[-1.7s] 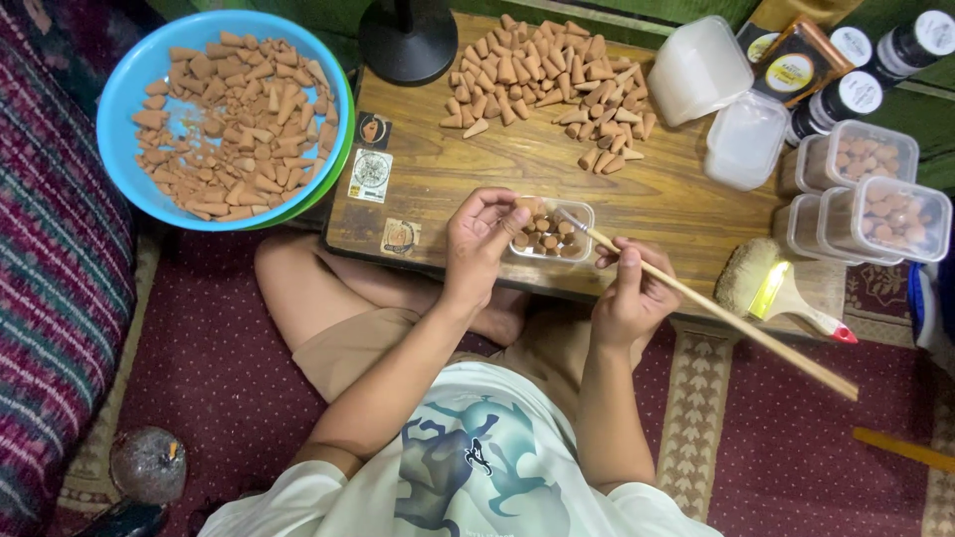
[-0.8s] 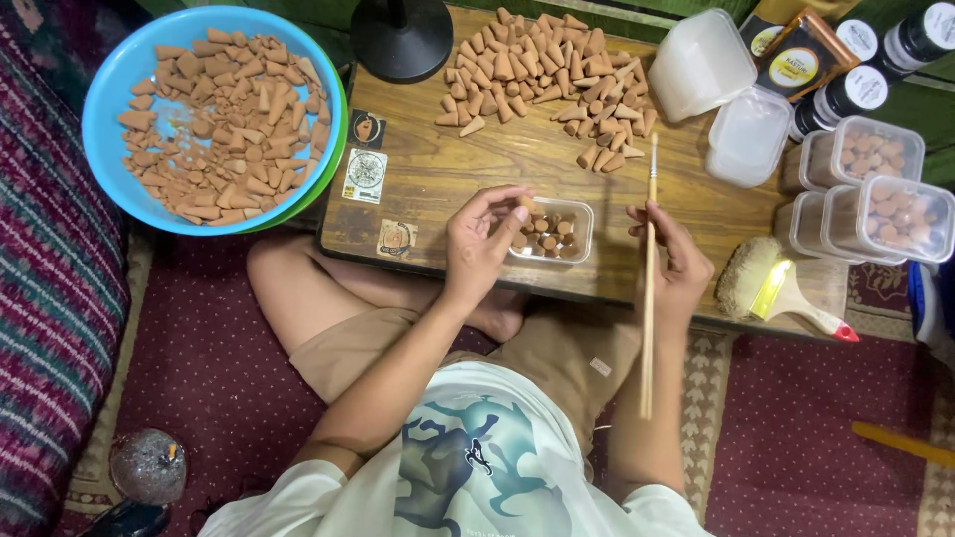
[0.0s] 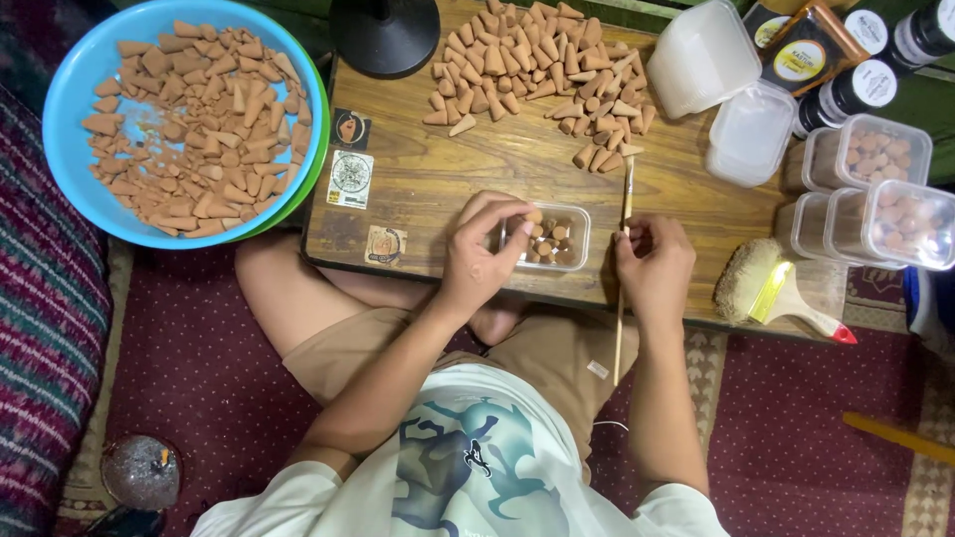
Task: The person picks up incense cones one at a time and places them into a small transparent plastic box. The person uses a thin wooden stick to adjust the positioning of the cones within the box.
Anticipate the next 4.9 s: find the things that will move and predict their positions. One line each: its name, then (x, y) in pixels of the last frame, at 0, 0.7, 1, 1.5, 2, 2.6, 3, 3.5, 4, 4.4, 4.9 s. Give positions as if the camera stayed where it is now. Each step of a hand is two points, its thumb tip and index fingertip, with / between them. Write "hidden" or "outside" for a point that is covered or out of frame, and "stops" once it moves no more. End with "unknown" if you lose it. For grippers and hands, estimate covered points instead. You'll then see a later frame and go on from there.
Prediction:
thin wooden-handled brush: (622, 272) (618, 265) (618, 265) (618, 265) (618, 265) (618, 265) (618, 265) (621, 266) (641, 243) (668, 277) (678, 269)
brown incense cone: (533, 216) (571, 239) hidden hidden hidden hidden hidden hidden hidden hidden hidden
brown incense cone: (434, 118) (434, 118) (434, 118) (434, 118) (434, 118) (434, 118) (434, 118) (434, 118) (434, 118) (435, 119) (446, 172)
left hand: (530, 222)/(531, 208) (546, 237)/(554, 234) (543, 263)/(553, 251) (537, 261)/(548, 251) (543, 264)/(554, 248) (544, 256)/(557, 240) (524, 241)/(538, 230) (483, 202)/(494, 201) (455, 176)/(462, 165) (433, 145)/(430, 116) (460, 174)/(452, 163)
right hand: (622, 237)/(632, 223) (573, 252)/(585, 228) (574, 268)/(575, 257) (566, 262)/(568, 258) (568, 264)/(567, 260) (578, 262)/(581, 255) (612, 242)/(615, 239) (619, 247)/(632, 236) (651, 224)/(637, 211) (645, 229)/(668, 211) (626, 233)/(620, 232)

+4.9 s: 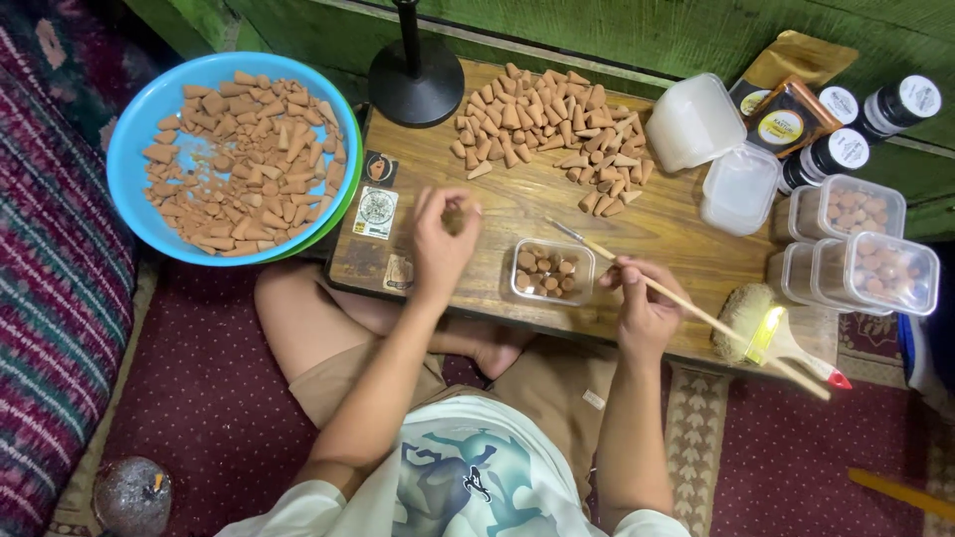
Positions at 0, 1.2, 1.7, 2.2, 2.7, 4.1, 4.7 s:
thin wooden-handled brush: (680, 301) (679, 325) (692, 349) (686, 338) (687, 346) (685, 345) (692, 350)
brown incense cone: (467, 206) (520, 258) (530, 258) (530, 261) (534, 269) (533, 272) (529, 281)
left hand: (479, 208)/(473, 198) (528, 269)/(523, 248) (532, 267)/(531, 246) (530, 270)/(529, 242) (530, 272)/(528, 257) (542, 283)/(537, 255) (538, 284)/(534, 271)
right hand: (631, 266)/(626, 265) (630, 288)/(620, 289) (636, 293)/(625, 293) (639, 302)/(628, 299) (640, 312)/(629, 312) (658, 319)/(640, 319) (641, 309)/(629, 313)

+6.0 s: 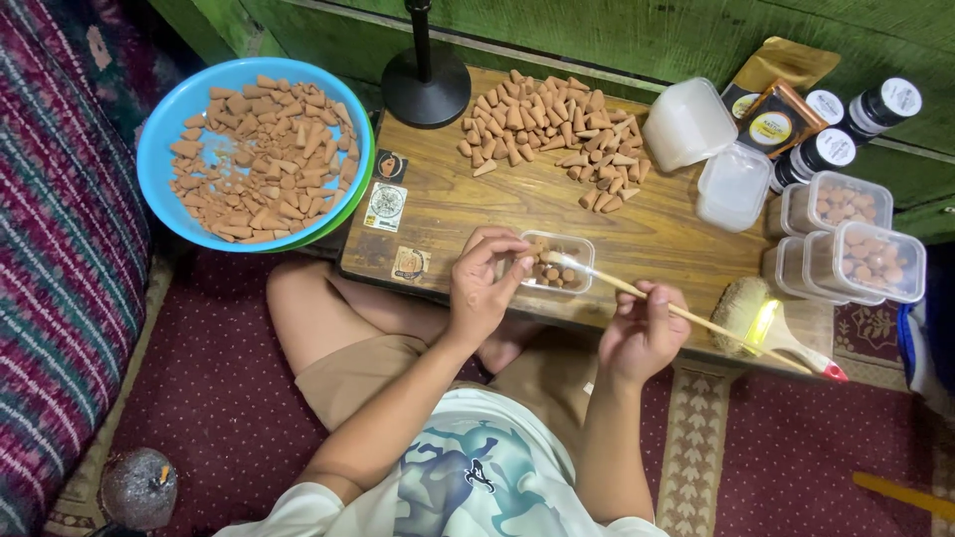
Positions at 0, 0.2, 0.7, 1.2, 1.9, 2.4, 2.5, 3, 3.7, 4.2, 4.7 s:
thin wooden-handled brush: (671, 307) (682, 326) (674, 317) (682, 325) (687, 330) (677, 317) (680, 314) (681, 323) (674, 327) (670, 327) (668, 332)
right hand: (663, 289)/(649, 290) (643, 286)/(631, 288) (646, 292)/(634, 289) (646, 291)/(633, 290) (647, 292)/(636, 295) (655, 297)/(642, 295) (652, 290)/(637, 290) (645, 281)/(630, 281) (631, 286)/(616, 286) stops

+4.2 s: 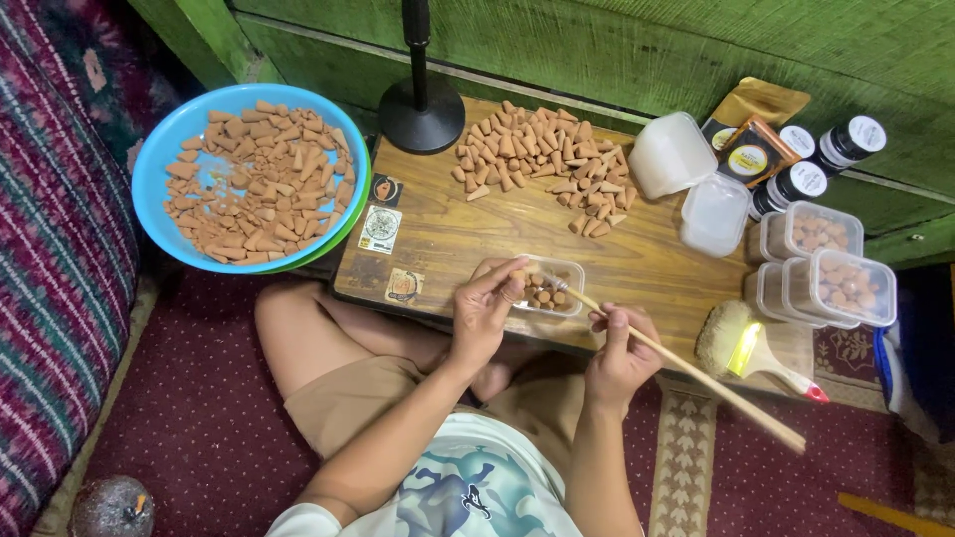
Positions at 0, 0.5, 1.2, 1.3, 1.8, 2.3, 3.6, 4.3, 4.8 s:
left hand: (522, 278)/(526, 257) (515, 273)/(523, 252) (517, 275)/(521, 263) (518, 277)/(524, 266) (515, 273)/(523, 261) (517, 270)/(525, 260) (511, 275)/(519, 263) (509, 271)/(509, 258) (503, 272)/(498, 261)
right hand: (617, 310)/(605, 309) (619, 316)/(609, 313) (617, 311)/(605, 308) (615, 317)/(602, 311) (616, 317)/(606, 315) (622, 313)/(612, 312) (612, 313)/(599, 311) (610, 316)/(595, 318) (601, 317)/(588, 317)

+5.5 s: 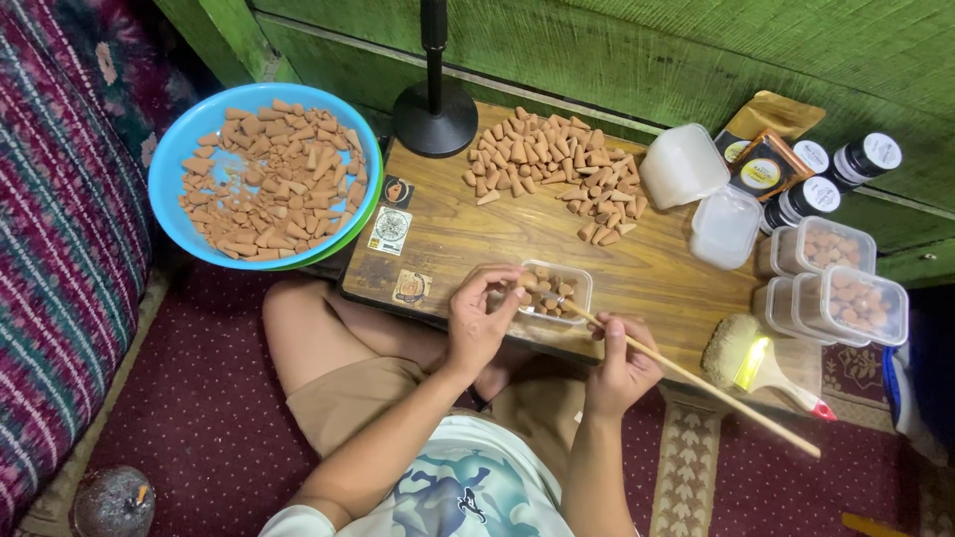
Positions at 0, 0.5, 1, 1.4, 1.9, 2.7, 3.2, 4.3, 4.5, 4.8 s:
thin wooden-handled brush: (671, 365) (665, 351) (654, 347) (656, 345) (659, 357) (635, 335) (630, 334) (633, 324) stops
brown incense cone: (527, 279) (524, 277) (522, 277) (510, 277) (499, 276) (498, 276) (502, 278) (556, 301) (578, 287) (573, 294)
left hand: (527, 288)/(522, 277) (524, 286)/(513, 273) (525, 284)/(514, 269) (515, 279)/(518, 265) (501, 275)/(498, 260) (502, 276)/(494, 261) (509, 279)/(501, 250) (557, 309)/(550, 296) (544, 301)/(549, 280) (544, 311)/(543, 299)
right hand: (614, 321)/(602, 320) (631, 320)/(617, 317) (634, 327)/(614, 326) (639, 323)/(625, 317) (650, 333)/(652, 305) (632, 313)/(644, 303) (623, 305)/(638, 300) (561, 310)/(571, 296) (580, 297)/(594, 287) (567, 305)/(572, 296)

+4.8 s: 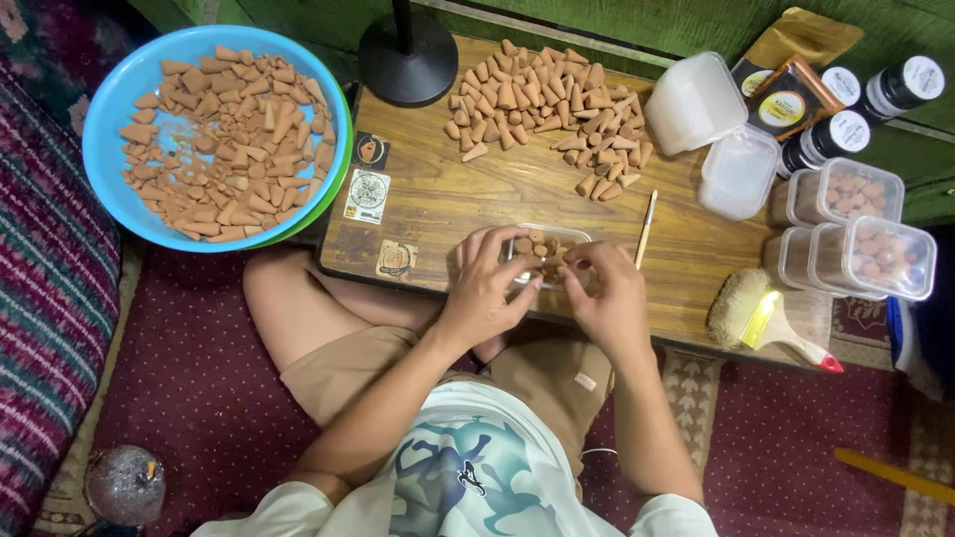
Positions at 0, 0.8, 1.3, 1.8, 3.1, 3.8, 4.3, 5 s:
left hand: (538, 281)/(536, 267) (534, 280)/(533, 268) (533, 272)/(535, 256) (537, 272)/(534, 263) (537, 271)/(537, 260) (539, 263)/(538, 255) (537, 261)/(530, 257) (522, 256)/(532, 241)
right hand: (562, 272)/(567, 263) (542, 272)/(548, 263) (555, 265)/(561, 257) (551, 268)/(557, 259) (552, 265)/(559, 263) (551, 262)/(558, 263) (546, 268)/(554, 267) (574, 258)/(580, 255)

